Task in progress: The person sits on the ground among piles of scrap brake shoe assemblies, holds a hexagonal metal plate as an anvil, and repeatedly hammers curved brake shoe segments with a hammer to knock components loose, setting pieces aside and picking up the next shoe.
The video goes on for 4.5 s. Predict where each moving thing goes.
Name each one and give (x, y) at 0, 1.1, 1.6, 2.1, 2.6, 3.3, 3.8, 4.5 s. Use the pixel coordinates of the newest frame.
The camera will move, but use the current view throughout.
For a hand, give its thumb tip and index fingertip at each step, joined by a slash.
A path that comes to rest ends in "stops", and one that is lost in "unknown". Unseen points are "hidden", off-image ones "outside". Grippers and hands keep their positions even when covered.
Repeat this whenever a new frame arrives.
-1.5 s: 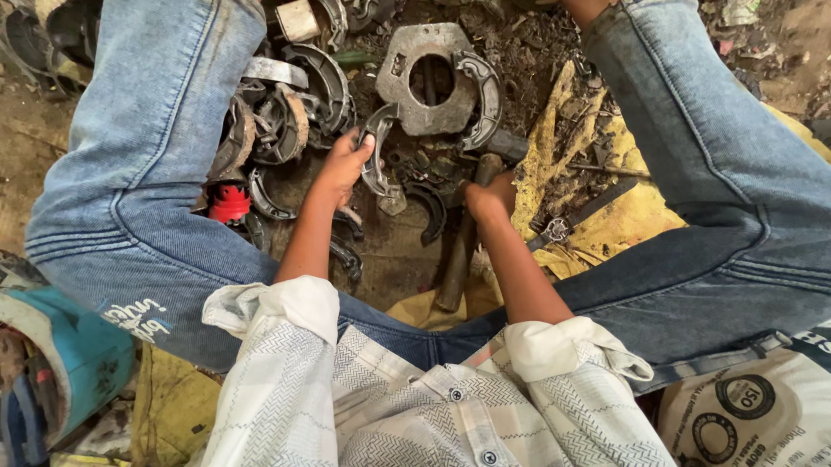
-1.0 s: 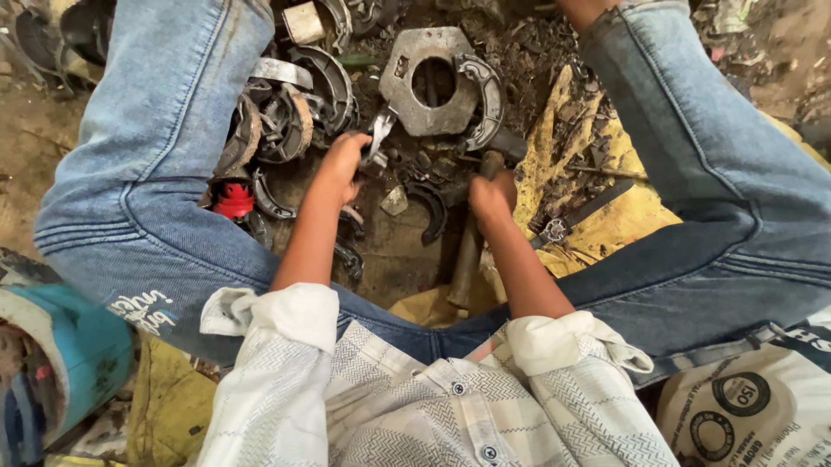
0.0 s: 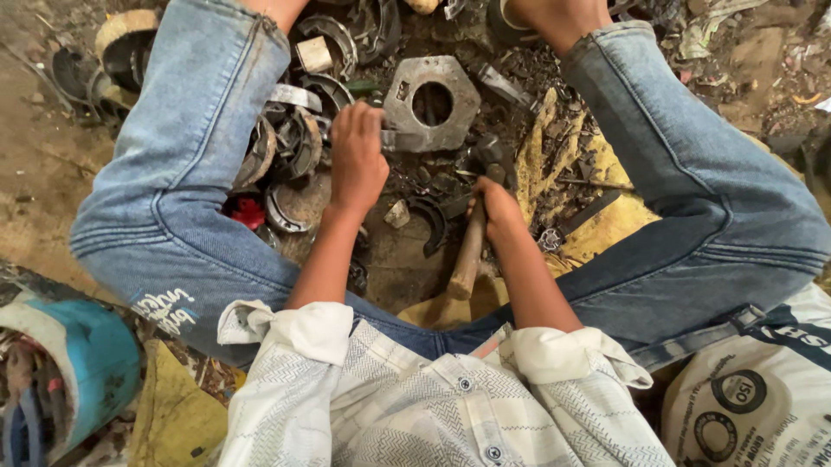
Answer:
wooden-handled hammer: (479, 214) (476, 216) (475, 215) (505, 164) (483, 193) (486, 187) (497, 206) (503, 209)
curved brake shoe with gray lining: (390, 136) (429, 92) (456, 83) (445, 79) (386, 122) (424, 116) (392, 92) (358, 121)
left hand: (367, 146)/(378, 115) (411, 69)/(436, 48) (441, 62)/(454, 23) (428, 67)/(447, 35) (384, 145)/(365, 117) (430, 130)/(404, 113) (398, 105)/(375, 88) (366, 134)/(341, 120)
right hand: (478, 182)/(477, 188) (465, 199)/(468, 201) (468, 192)/(470, 195) (500, 169)/(487, 175) (465, 182)/(472, 184) (476, 170)/(479, 172) (488, 211)/(521, 187) (426, 184)/(474, 145)

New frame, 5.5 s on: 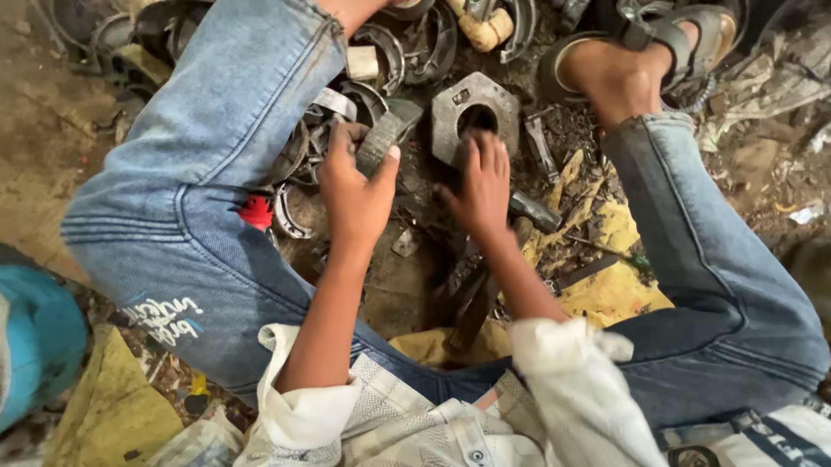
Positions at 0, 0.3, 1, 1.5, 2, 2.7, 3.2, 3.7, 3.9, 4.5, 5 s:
wooden-handled hammer: (506, 257) (506, 257) (506, 257) (491, 260) (493, 259) (517, 229) (509, 207) (519, 205) (569, 185) (510, 206) (521, 228)
hexagonal metal plate with hole: (475, 119) (480, 116) (477, 166) stops
curved brake shoe with gray lining: (386, 136) (380, 129) (418, 169) (459, 125) (474, 107) (469, 128) (465, 126) (466, 129) (471, 132) (464, 128) (428, 121)
left hand: (395, 152)/(373, 141) (389, 143)/(368, 131) (401, 180)/(409, 150) (439, 119)/(471, 96) (446, 109)/(462, 83) (433, 116)/(464, 96) (470, 99)/(466, 80) (464, 95)/(463, 62) (465, 99)/(463, 66) (468, 101)/(464, 64) (435, 122)/(422, 114)
right hand: (445, 189)/(471, 144) (469, 169)/(475, 137) (469, 216)/(509, 183) (478, 248)/(525, 235) (488, 232)/(488, 236) (504, 214)/(499, 218) (486, 197)/(496, 191) (489, 208)/(501, 201) (514, 186)/(530, 176) (477, 195)/(488, 183) (504, 207)/(505, 210)

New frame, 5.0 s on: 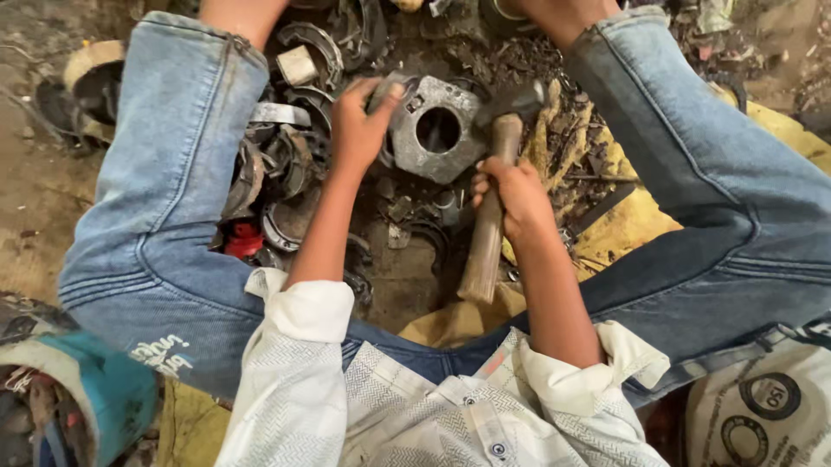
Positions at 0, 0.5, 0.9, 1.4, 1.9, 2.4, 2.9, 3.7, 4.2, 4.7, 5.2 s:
wooden-handled hammer: (499, 179) (499, 179) (498, 179) (496, 179) (501, 179) (478, 204) (499, 171) (487, 175) (488, 169) (523, 163) (501, 185)
curved brake shoe with gray lining: (390, 96) (398, 126) (391, 123) (415, 169) (417, 160) (415, 157) (424, 159) (422, 165) (428, 166) (378, 112) (378, 101)
curved brake shoe with dark lining: (440, 6) hidden hidden hidden hidden hidden hidden hidden hidden hidden outside
left hand: (395, 95)/(384, 91) (389, 114)/(389, 106) (371, 115)/(370, 119) (401, 194)/(391, 162) (399, 186)/(395, 173) (411, 182)/(399, 168) (449, 182)/(396, 154) (438, 181)/(383, 150) (423, 184)/(396, 161) (387, 116)/(359, 108) (442, 15)/outside
right hand: (489, 162)/(492, 164) (491, 149)/(490, 154) (491, 147)/(487, 154) (489, 149)/(486, 154) (485, 156)/(483, 159) (456, 215)/(467, 191) (486, 179)/(496, 153) (475, 183)/(487, 162) (471, 188)/(476, 161) (504, 156)/(507, 152) (483, 171)/(486, 172)

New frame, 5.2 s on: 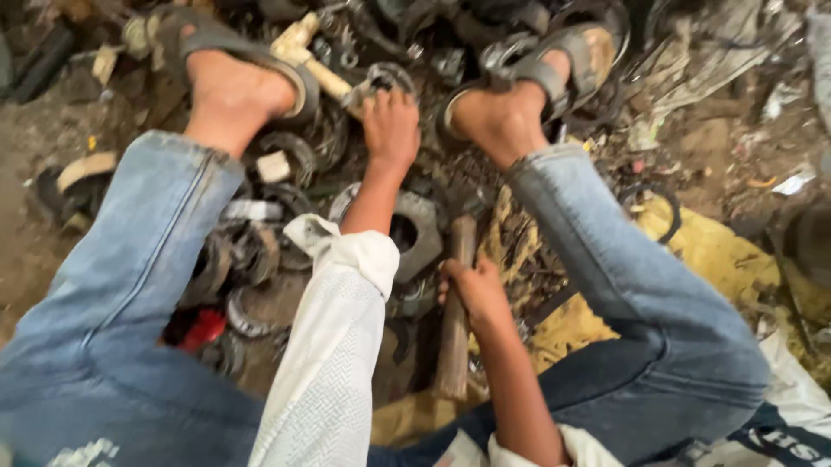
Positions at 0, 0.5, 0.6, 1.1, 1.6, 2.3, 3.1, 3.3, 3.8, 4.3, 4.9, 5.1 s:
wooden-handled hammer: (460, 279) (463, 272) (467, 261) (463, 255) (461, 236) (484, 222) (458, 241) (515, 208) (477, 221) (481, 249) (476, 258) (467, 258)
curved brake shoe with dark lining: (388, 79) (380, 208) (369, 200) (395, 199) (403, 194) (405, 192) (408, 191) (410, 193) (409, 189) (403, 187) (399, 201) (403, 209)
left hand: (413, 124)/(404, 101) (361, 233)/(363, 215) (360, 233)/(362, 213) (379, 230)/(385, 202) (396, 225)/(393, 198) (402, 218)/(398, 195) (404, 218)/(401, 192) (409, 224)/(403, 197) (402, 224)/(402, 197) (391, 199)/(387, 191) (392, 205)/(379, 192) (386, 208)/(375, 190)
right hand: (446, 263)/(449, 263) (445, 251)/(454, 256) (443, 246)/(454, 249) (436, 256)/(451, 250) (442, 256)/(451, 231) (472, 248)/(479, 227) (443, 249)/(451, 222) (482, 234)/(491, 227) (461, 242)/(469, 231) (460, 275)/(472, 255) (454, 264)/(464, 261) (447, 266)/(456, 262)

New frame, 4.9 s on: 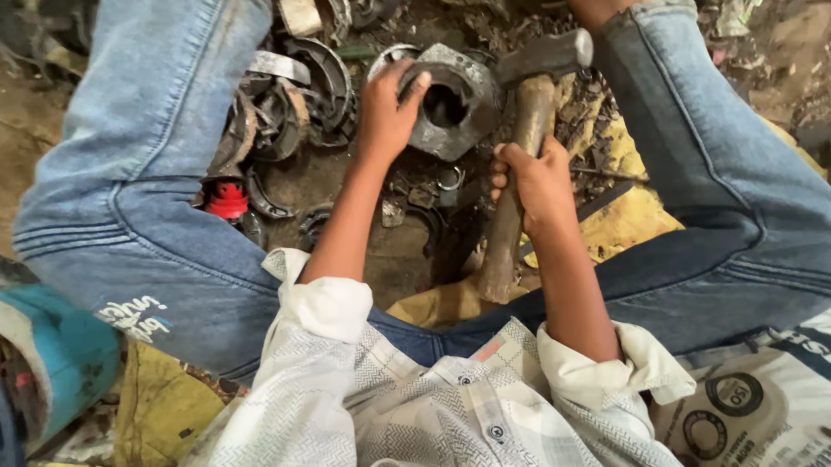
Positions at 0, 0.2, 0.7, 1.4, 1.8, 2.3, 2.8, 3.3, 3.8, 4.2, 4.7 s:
wooden-handled hammer: (527, 143) (516, 142) (521, 127) (506, 124) (521, 119) (503, 121) (501, 129) (496, 126) (495, 123) (527, 94) (546, 94)
curved brake shoe with dark lining: (439, 75) (439, 87) (448, 81) (459, 75) (460, 72) (454, 68) (453, 76) (451, 75) (451, 75) (456, 78) (459, 79)
left hand: (431, 77)/(415, 62) (420, 84)/(408, 60) (428, 78)/(419, 63) (453, 81)/(417, 42) (445, 84)/(429, 61) (441, 78)/(425, 50) (439, 81)/(425, 49) (442, 87)/(420, 55) (447, 85)/(422, 56) (452, 88)/(421, 52) (452, 94)/(423, 54)
right hand: (503, 148)/(512, 146) (494, 151)/(503, 147) (495, 146)/(509, 128) (492, 135)/(507, 100) (498, 136)/(515, 113) (487, 121)/(498, 85) (482, 134)/(499, 104) (476, 137)/(495, 123) (475, 133)/(494, 124) (501, 113)/(521, 77) (515, 117)/(526, 97)

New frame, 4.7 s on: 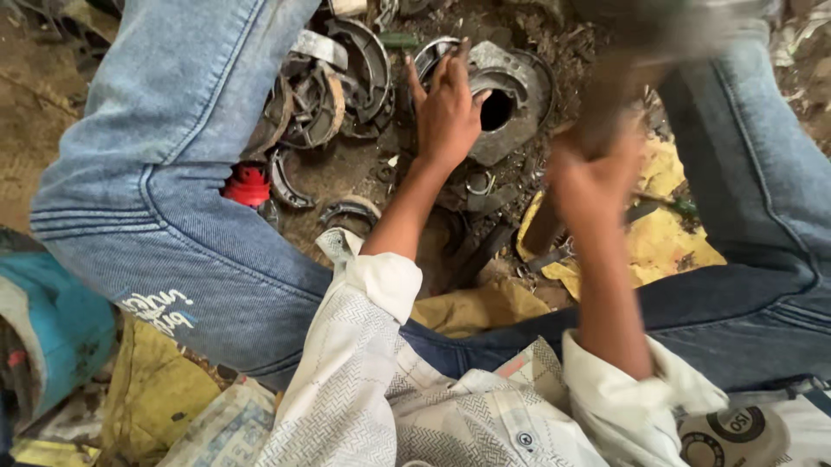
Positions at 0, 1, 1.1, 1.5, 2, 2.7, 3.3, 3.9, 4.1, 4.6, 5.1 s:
wooden-handled hammer: (600, 110) (646, 125) (563, 133) (709, 100) (691, 106) (655, 146) (544, 150) (538, 141) (626, 124) (565, 126) (546, 131)
right hand: (563, 130)/(578, 111) (600, 148)/(620, 127) (538, 154)/(562, 127) (642, 133)/(666, 117) (634, 156)/(660, 129) (597, 184)/(629, 157) (525, 162)/(541, 148) (521, 140)/(532, 135) (585, 148)/(598, 143) (538, 137)/(550, 136) (526, 142)/(538, 138)

